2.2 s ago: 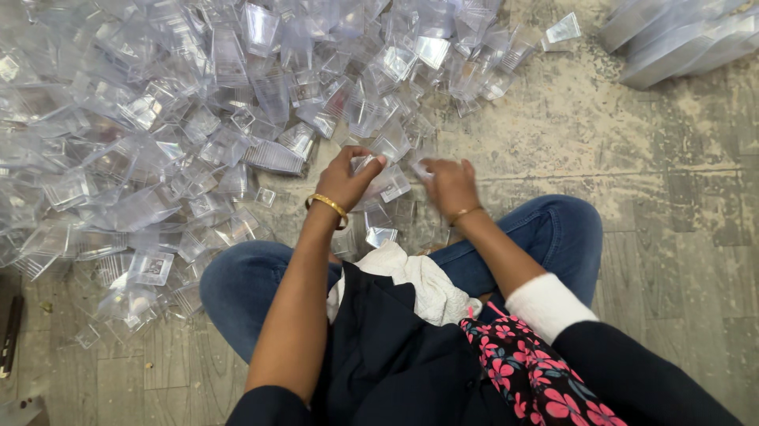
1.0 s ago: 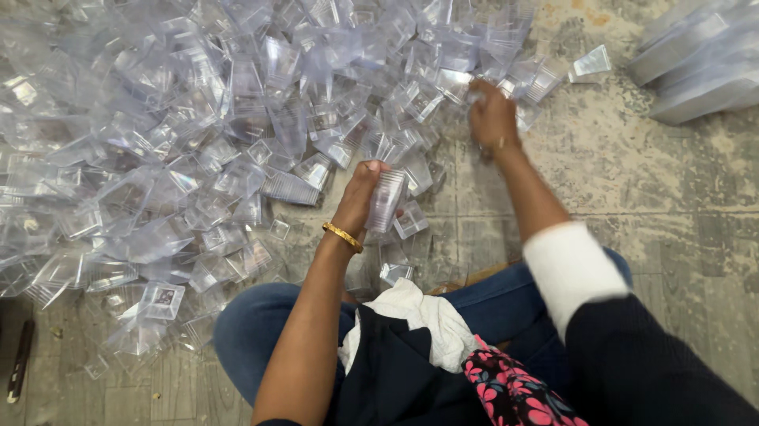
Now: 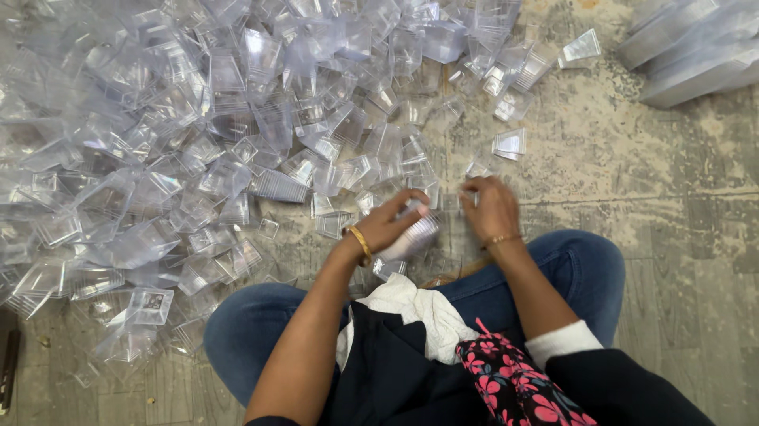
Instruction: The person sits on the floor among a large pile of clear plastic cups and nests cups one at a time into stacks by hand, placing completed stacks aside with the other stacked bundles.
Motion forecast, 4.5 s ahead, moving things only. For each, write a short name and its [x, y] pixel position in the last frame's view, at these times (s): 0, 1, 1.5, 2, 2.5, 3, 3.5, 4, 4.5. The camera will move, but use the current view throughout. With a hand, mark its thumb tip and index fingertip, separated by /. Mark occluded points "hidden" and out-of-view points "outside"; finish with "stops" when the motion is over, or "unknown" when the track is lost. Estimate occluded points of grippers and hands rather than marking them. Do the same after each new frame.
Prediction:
stack of clear plastic cups: [410, 237] [395, 215] [403, 225] [404, 224] [401, 213] [390, 210] [390, 211] [391, 218] [407, 221]
clear plastic cup: [511, 106] [519, 111] [435, 191] hidden hidden hidden hidden hidden hidden
short stack of clear cups: hidden hidden hidden hidden hidden [470, 169] [473, 183] [481, 190] hidden
left hand: [424, 212]/[425, 202] [395, 180]/[399, 180] [408, 197]/[404, 180] [401, 206]/[408, 193] [395, 197]/[404, 186] [388, 174]/[393, 163] [391, 171]/[394, 158] [393, 176]/[400, 164] [395, 171]/[415, 165]
right hand: [463, 200]/[467, 191] [514, 119]/[515, 111] [445, 180]/[439, 182] [565, 18]/[575, 16] [467, 94]/[473, 71] [470, 168]/[479, 156] [471, 202]/[482, 167] [486, 215]/[496, 176] [471, 204]/[468, 162]

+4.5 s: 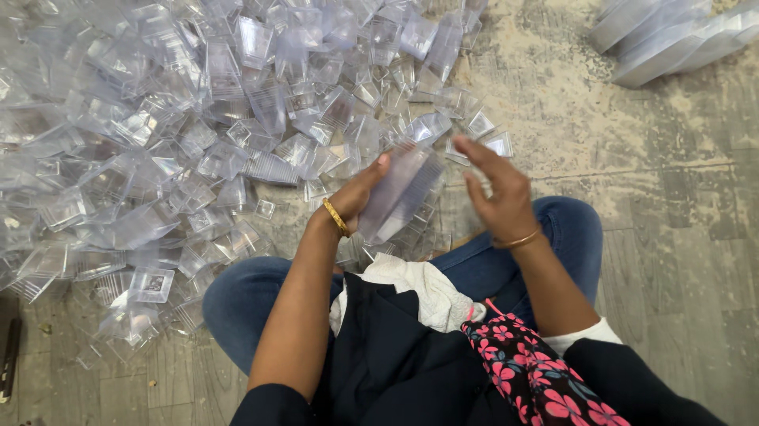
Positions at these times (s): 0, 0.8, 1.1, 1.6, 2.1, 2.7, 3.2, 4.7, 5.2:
stack of clear plastic cups: [397, 193] [614, 125] [657, 64] [666, 46] stops
left hand: [385, 154]/[405, 151] [364, 165]/[380, 164] [359, 181]/[376, 184] [359, 185]/[369, 181] [313, 180]/[291, 164] [338, 188]/[306, 164] [355, 207]/[347, 199] [350, 155]/[350, 152] [357, 153]/[353, 158]
right hand: [459, 181]/[454, 139] [598, 123]/[614, 126] [638, 69]/[678, 67] [567, 104]/[566, 100] [405, 246]/[390, 211] [421, 223]/[408, 186] [424, 197]/[420, 153] [395, 177]/[396, 169] [426, 223]/[426, 197]

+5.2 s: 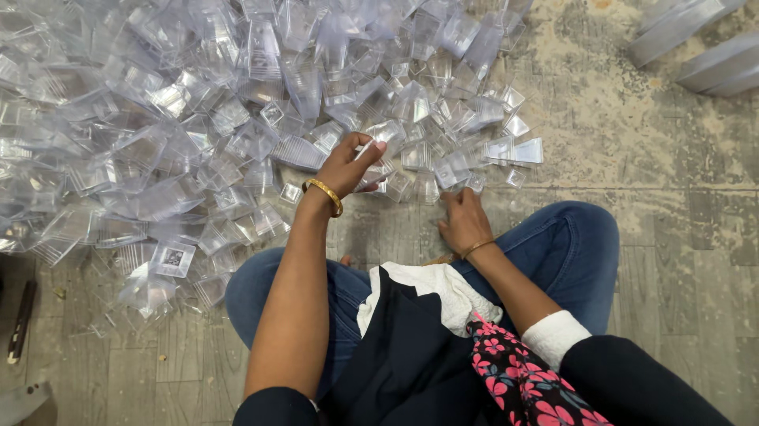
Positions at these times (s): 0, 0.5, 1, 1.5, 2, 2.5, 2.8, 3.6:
stack of clear plastic cups: [372, 160] [391, 182] [380, 185] [397, 214] [376, 194] [379, 207] [376, 192] [393, 217]
clear plastic cup: [452, 173] [419, 168] hidden hidden hidden hidden hidden hidden
clear plastic cup: hidden hidden [450, 176] [418, 211] hidden hidden hidden hidden
clear plastic cup: hidden hidden hidden [414, 163] [415, 168] [412, 181] [446, 178] hidden
left hand: [383, 146]/[377, 151] [399, 162]/[404, 154] [384, 155]/[386, 169] [411, 198]/[414, 188] [382, 160]/[374, 170] [393, 179]/[389, 189] [386, 166]/[387, 175] [415, 198]/[410, 173]
right hand: [441, 223]/[444, 197] [424, 178]/[417, 170] [449, 195]/[448, 179] [425, 230]/[409, 202] [420, 179]/[421, 170] [422, 194]/[421, 183] [454, 172]/[456, 170] [465, 176]/[465, 148]

